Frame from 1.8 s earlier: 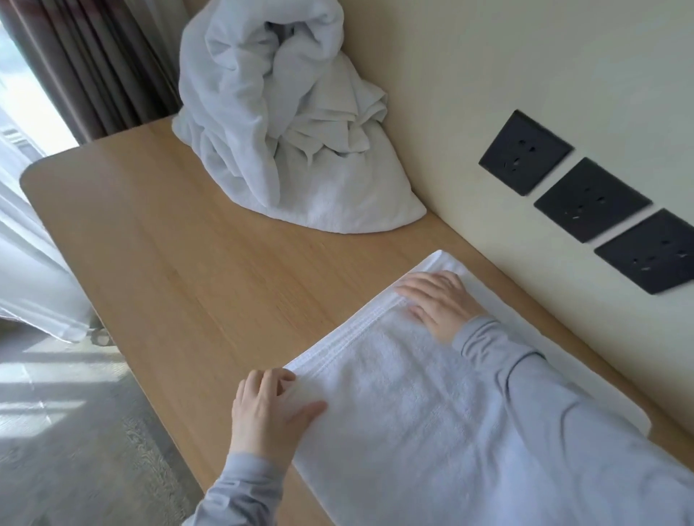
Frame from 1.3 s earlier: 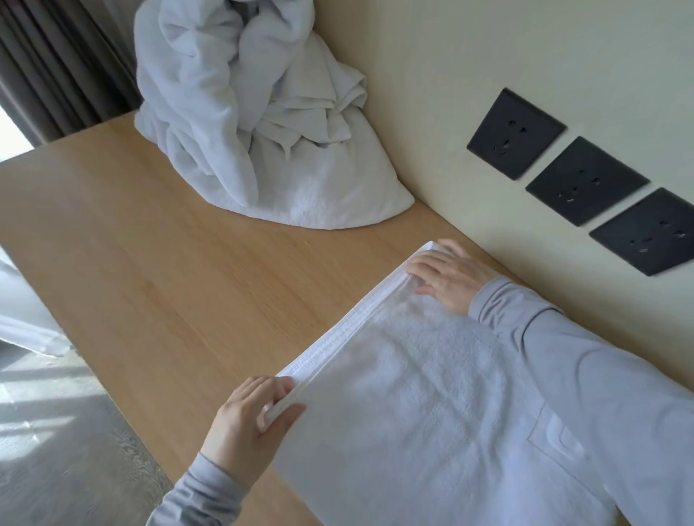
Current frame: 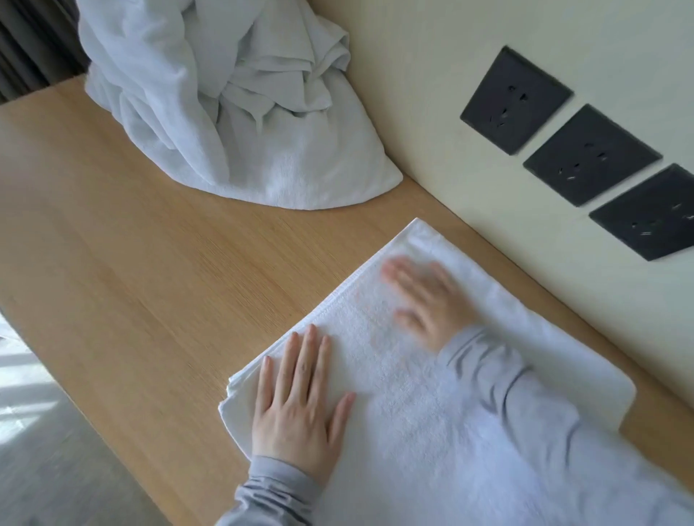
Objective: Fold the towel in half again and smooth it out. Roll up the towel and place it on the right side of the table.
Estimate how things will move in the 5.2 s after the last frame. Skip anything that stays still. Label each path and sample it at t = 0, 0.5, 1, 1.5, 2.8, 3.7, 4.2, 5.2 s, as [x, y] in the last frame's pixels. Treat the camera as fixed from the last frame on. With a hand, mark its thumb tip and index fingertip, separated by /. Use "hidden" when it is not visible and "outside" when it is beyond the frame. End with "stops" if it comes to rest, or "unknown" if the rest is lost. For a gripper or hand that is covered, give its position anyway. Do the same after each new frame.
white towel with embossed lettering: [418, 396] [417, 402] [427, 428] [417, 423] outside outside [521, 463] [564, 488]
left hand: [345, 387]/[320, 344] [346, 389]/[317, 337] [436, 502]/[375, 449] [349, 489]/[320, 508] outside/[448, 512] [514, 370]/[478, 378] [452, 310]/[428, 321] [552, 432]/[548, 363]
right hand: [394, 311]/[384, 274] [442, 365]/[431, 320] [495, 412]/[477, 359] [504, 315]/[521, 302] outside outside [690, 501]/[676, 512] [641, 519]/[676, 495]

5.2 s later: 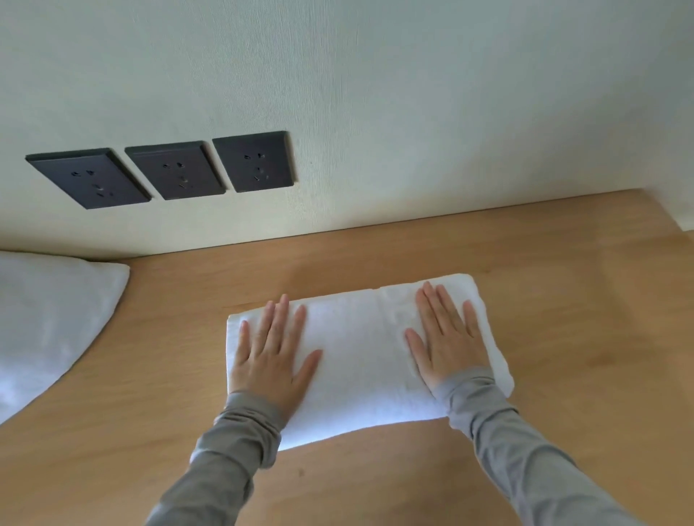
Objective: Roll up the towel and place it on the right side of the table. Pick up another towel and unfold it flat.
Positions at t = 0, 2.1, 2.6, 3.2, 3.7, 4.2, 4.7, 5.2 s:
white towel with embossed lettering: [363, 360] [441, 346] [659, 210] [606, 222] [628, 219] [609, 241] stops
left hand: [314, 349]/[298, 302] [393, 357]/[399, 369] [616, 223]/[602, 242] [593, 221]/[575, 245] [618, 230]/[600, 265] [505, 235]/[463, 176] unknown

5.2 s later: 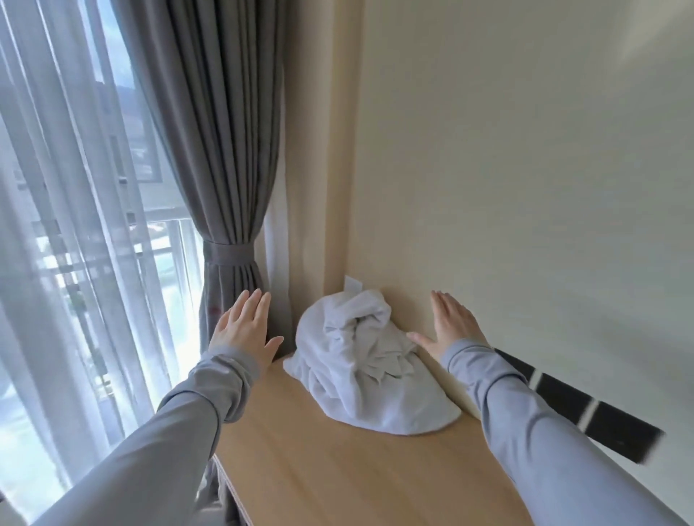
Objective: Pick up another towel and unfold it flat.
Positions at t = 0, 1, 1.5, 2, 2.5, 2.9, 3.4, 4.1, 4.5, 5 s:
plain white towel: [349, 342] [351, 364] [361, 379] [390, 378] [472, 379] [557, 446] outside outside outside outside
left hand: [282, 328]/[264, 285] [308, 300]/[305, 305] [328, 297]/[326, 315] [354, 280]/[353, 300] [408, 265]/[413, 268] [496, 267]/[501, 271] [517, 508]/[499, 477] outside outside [440, 487]/[428, 481]
right hand: [407, 327]/[433, 284] [358, 309]/[358, 319] [358, 300]/[368, 303] [404, 279]/[422, 288] [509, 273]/[523, 282] [672, 349]/outside outside outside outside outside

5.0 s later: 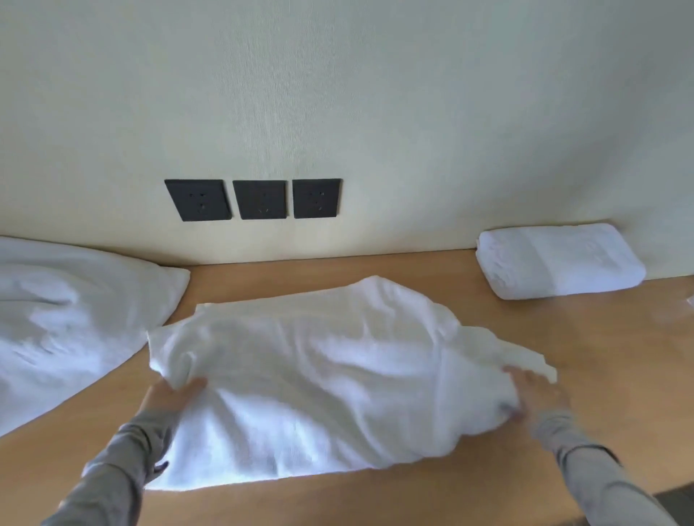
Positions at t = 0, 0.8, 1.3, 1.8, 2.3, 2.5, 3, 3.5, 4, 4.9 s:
plain white towel: [336, 385] [346, 381] [392, 361] [394, 365] [407, 369] [381, 351] [451, 364] [466, 370] [463, 371] [470, 375]
left hand: [202, 378]/[190, 379] [207, 336]/[197, 335] [337, 383]/[324, 363] [294, 326]/[288, 340] [251, 319]/[251, 326] [227, 292]/[234, 304] [363, 315]/[359, 305] [368, 296]/[367, 322] [375, 323]/[380, 314] [368, 300]/[373, 302]
right hand: [506, 399]/[510, 372] [367, 325]/[369, 303] [287, 316]/[302, 298] [349, 329]/[350, 347] [374, 315]/[363, 329] [458, 270]/[440, 306] [372, 293]/[385, 316] [384, 292]/[375, 288] [371, 304]/[379, 320] [395, 292]/[386, 312]

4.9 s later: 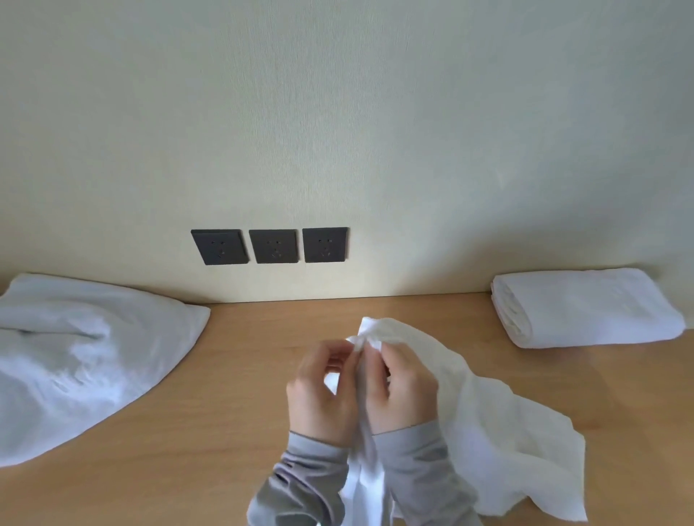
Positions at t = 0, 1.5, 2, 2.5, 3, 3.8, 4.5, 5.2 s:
plain white towel: [450, 434] [376, 422] [389, 367] [410, 359] [397, 352] [418, 11] outside outside
left hand: [354, 350]/[358, 352] [330, 346]/[320, 312] [250, 394]/[255, 379] [269, 401]/[331, 382] [240, 318]/[229, 320] unknown
right hand: [377, 344]/[371, 362] [347, 297]/[343, 291] [417, 227]/[416, 217] [443, 216]/[444, 208] [466, 221]/[466, 210] outside unknown

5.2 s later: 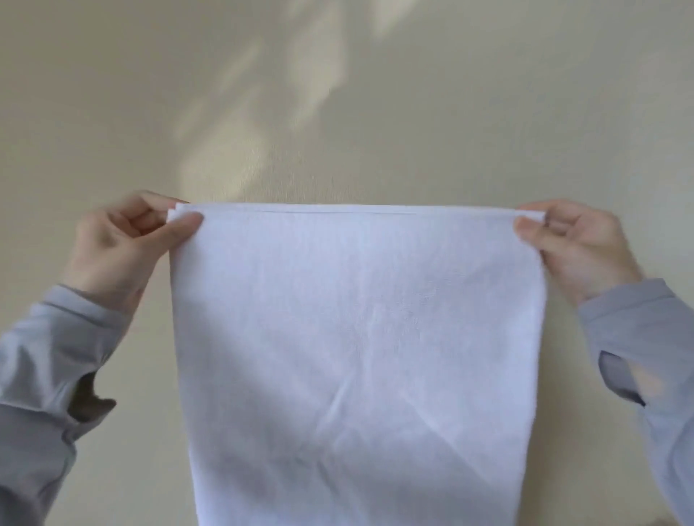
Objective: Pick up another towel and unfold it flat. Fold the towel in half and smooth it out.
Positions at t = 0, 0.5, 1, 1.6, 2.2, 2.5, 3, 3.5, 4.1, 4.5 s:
plain white towel: [358, 374] [354, 415] [549, 387] outside outside outside outside outside outside outside
left hand: [201, 221]/[191, 221] [218, 254]/[203, 253] [467, 248]/[438, 247] outside outside outside outside outside outside outside
right hand: [503, 233]/[505, 224] [496, 262]/[498, 256] [654, 258]/[660, 251] [520, 337]/[517, 333] outside outside outside outside outside outside

